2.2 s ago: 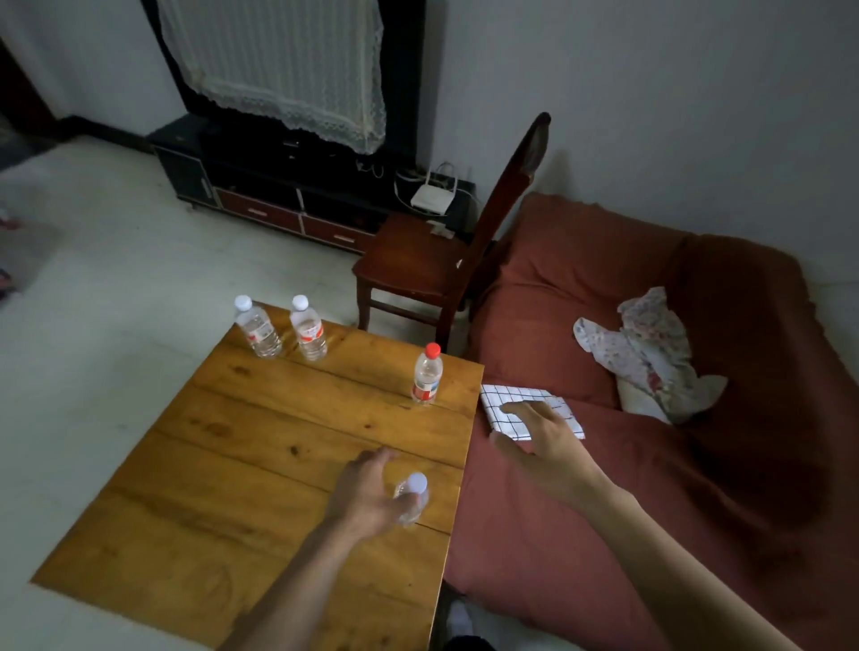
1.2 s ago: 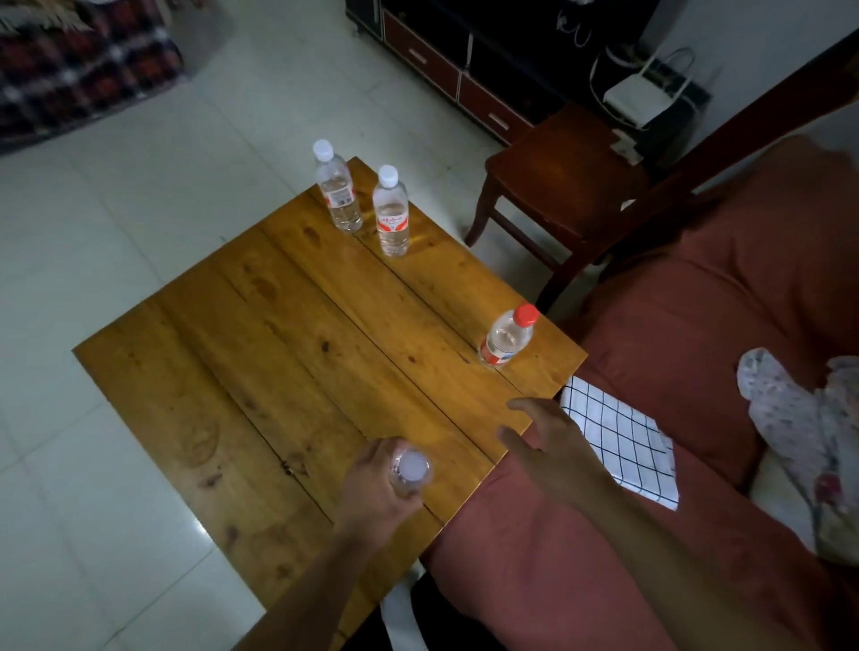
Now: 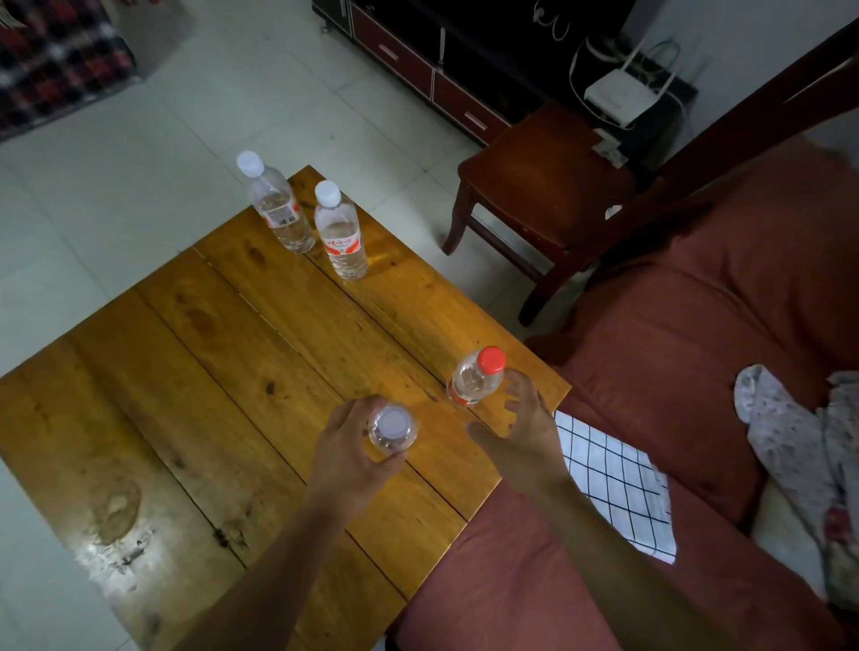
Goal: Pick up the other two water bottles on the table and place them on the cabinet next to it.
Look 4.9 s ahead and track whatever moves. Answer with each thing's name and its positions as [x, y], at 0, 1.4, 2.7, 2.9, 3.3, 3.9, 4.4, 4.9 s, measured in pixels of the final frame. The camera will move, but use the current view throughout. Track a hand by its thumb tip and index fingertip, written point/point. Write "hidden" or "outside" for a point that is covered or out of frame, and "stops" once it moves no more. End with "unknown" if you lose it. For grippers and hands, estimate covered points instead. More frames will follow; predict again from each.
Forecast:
water bottle with red cap and red label: [475, 377] [459, 423] hidden hidden hidden hidden hidden hidden
right hand: [468, 423]/[502, 368] [439, 446]/[470, 403] unknown

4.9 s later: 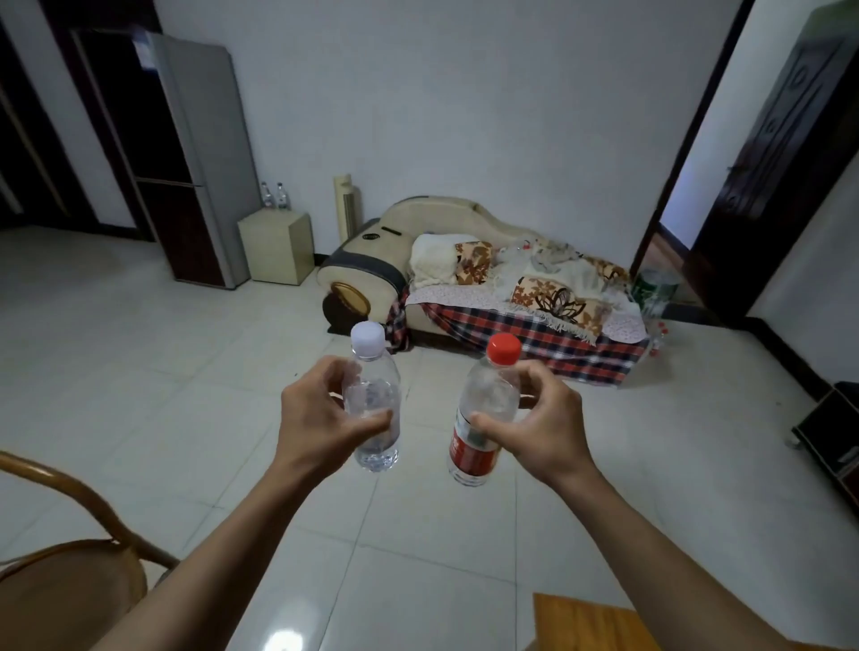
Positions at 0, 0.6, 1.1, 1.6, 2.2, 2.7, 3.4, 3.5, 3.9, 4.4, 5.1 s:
clear water bottle with lavender cap: [373, 399] [339, 311] [273, 254] [261, 227] [253, 189] [233, 162] [254, 146] [256, 146] [250, 142] [250, 144] [263, 134]
water bottle with red cap and red label: [485, 411] [433, 303] [350, 241] [322, 215] [306, 174] [276, 154] [291, 143] [292, 143] [283, 137] [280, 139] [287, 130]
left hand: [391, 411]/[362, 380] [357, 312]/[329, 296] [286, 252]/[263, 241] [270, 222]/[252, 215] [260, 185]/[247, 179] [238, 161]/[226, 152] [258, 146]/[249, 138] [260, 145]/[252, 139] [253, 141]/[246, 133] [253, 144]/[247, 138] [265, 133]/[260, 128]
right hand: [470, 418]/[496, 375] [424, 310]/[436, 280] [342, 247]/[354, 224] [316, 216]/[326, 201] [301, 174]/[309, 164] [274, 156]/[279, 141] [286, 143]/[294, 134] [287, 143]/[295, 134] [280, 138]/[285, 131] [276, 138]/[283, 133] [284, 131]/[290, 125]

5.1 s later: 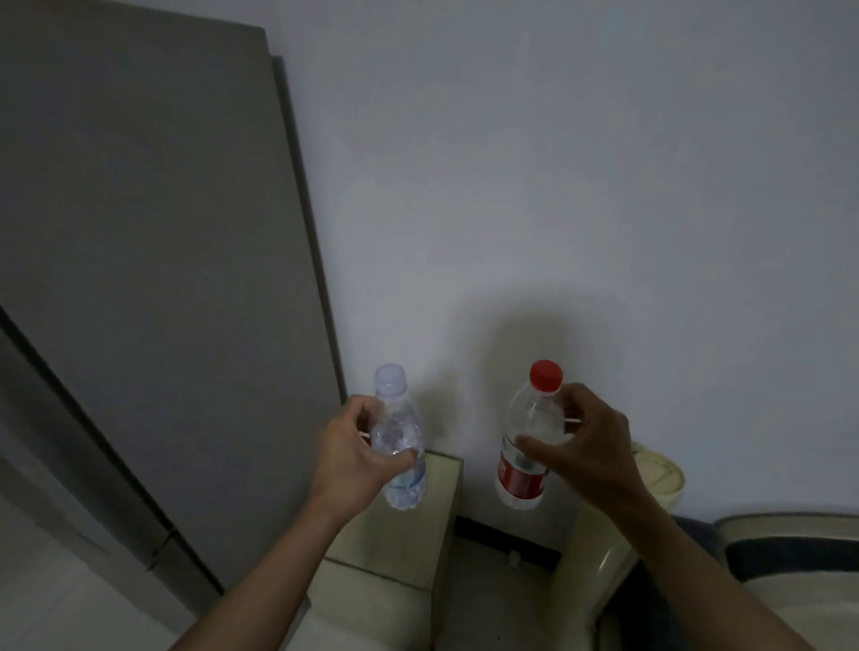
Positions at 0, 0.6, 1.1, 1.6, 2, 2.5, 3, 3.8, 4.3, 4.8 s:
clear water bottle with lavender cap: [399, 439] [366, 357] [375, 344] [353, 353] [355, 394] [369, 441] [375, 445] stops
water bottle with red cap and red label: [530, 438] [451, 347] [449, 319] [424, 320] [424, 364] [432, 411] [429, 419] [430, 427] stops
left hand: [415, 456]/[387, 426] [374, 363]/[356, 346] [384, 350]/[367, 331] [364, 357]/[345, 342] [371, 398]/[349, 386] [381, 446]/[363, 430] [386, 450]/[371, 433] [377, 473]/[361, 456] [381, 487]/[366, 473] [379, 448]/[364, 437]
right hand: [512, 443]/[540, 402] [443, 354]/[461, 327] [443, 333]/[453, 309] [420, 336]/[427, 313] [418, 375]/[426, 353] [429, 425]/[434, 403] [426, 432]/[432, 412] [427, 441]/[431, 418] [423, 447]/[425, 425] [419, 423]/[429, 407]

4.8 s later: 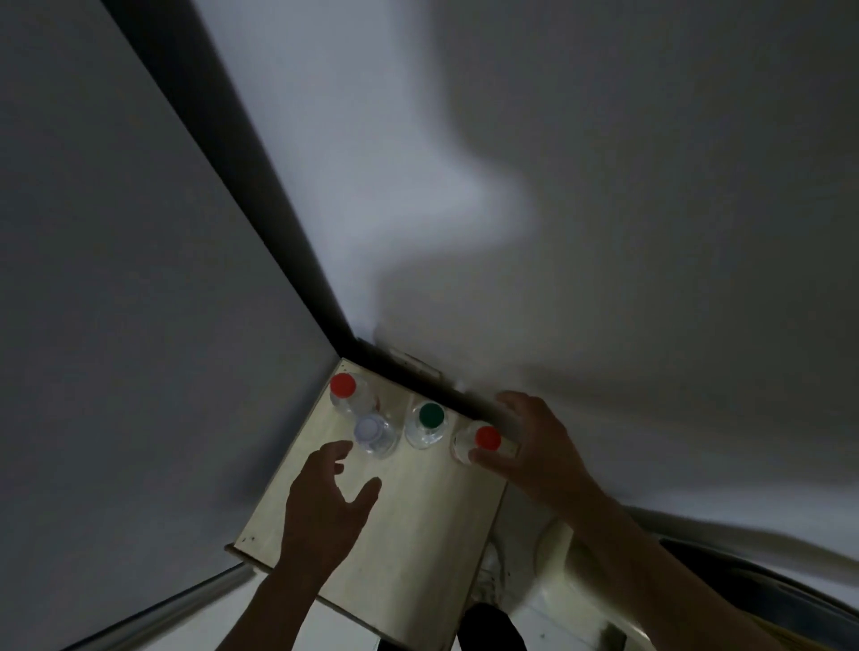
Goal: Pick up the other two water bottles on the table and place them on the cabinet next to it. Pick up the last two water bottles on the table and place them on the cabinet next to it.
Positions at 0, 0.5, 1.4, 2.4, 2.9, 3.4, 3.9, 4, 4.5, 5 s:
left hand: [378, 482]/[350, 445] [373, 395]/[326, 338] [542, 369]/[456, 266] unknown
right hand: [470, 454]/[494, 398] [518, 380]/[522, 320] [788, 345]/[688, 270] unknown

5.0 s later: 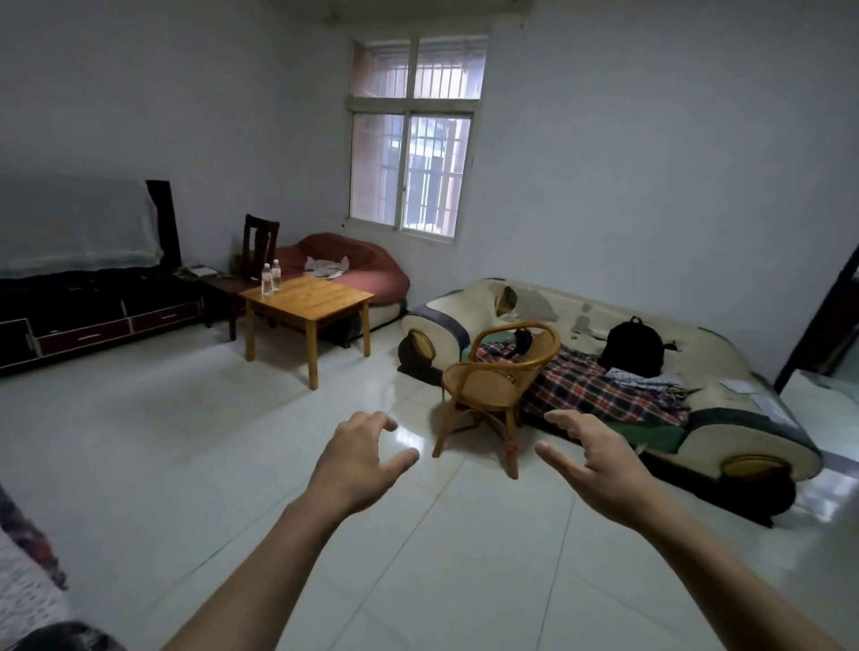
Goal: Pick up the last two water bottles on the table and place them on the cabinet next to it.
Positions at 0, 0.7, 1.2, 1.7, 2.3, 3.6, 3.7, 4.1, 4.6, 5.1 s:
left hand: [415, 446]/[396, 420] [355, 399]/[342, 383] [365, 333]/[354, 325] [348, 299]/[339, 295] [350, 284]/[341, 280] [336, 246]/[331, 245] [335, 246]/[329, 245] [328, 239]/[321, 237] [301, 235]/[294, 234] [293, 240]/[287, 239]
right hand: [535, 444]/[543, 411] [441, 383]/[453, 359] [434, 316]/[443, 302] [395, 289]/[402, 280] [387, 272]/[394, 269] [362, 237]/[365, 236] [361, 237]/[364, 235] [350, 231]/[351, 230] [322, 229]/[323, 229] [315, 229]/[315, 229]

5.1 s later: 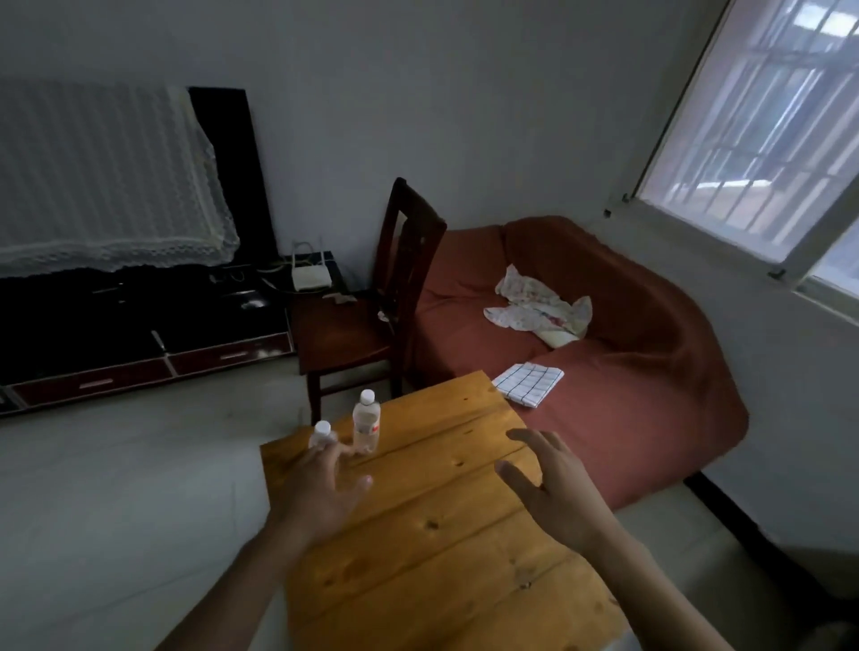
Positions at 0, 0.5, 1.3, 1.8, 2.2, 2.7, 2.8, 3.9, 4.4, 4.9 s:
water bottle with white cap and red-white label: [322, 440] [322, 440] [328, 451] [300, 441] [300, 445] [302, 453] [301, 452] [314, 404] [371, 319] [456, 358]
water bottle with white cap and red-white label: [366, 423] [366, 423] [366, 423] [366, 423] [366, 423] [367, 431] [364, 444] [377, 397] [445, 359] [599, 422]
left hand: [374, 474]/[358, 444] [347, 431]/[330, 422] [329, 455]/[324, 424] [309, 440]/[292, 417] [308, 446]/[293, 419] [308, 453]/[293, 425] [308, 453]/[293, 424] [324, 408]/[305, 382] [369, 332]/[360, 295] [474, 389]/[460, 337]
right hand: [498, 462]/[504, 428] [447, 418]/[450, 399] [380, 442]/[394, 437] [366, 439]/[380, 426] [357, 436]/[377, 405] [353, 437]/[365, 413] [352, 451]/[363, 426] [358, 400]/[382, 373] [416, 364]/[451, 327] [574, 429]/[618, 391]

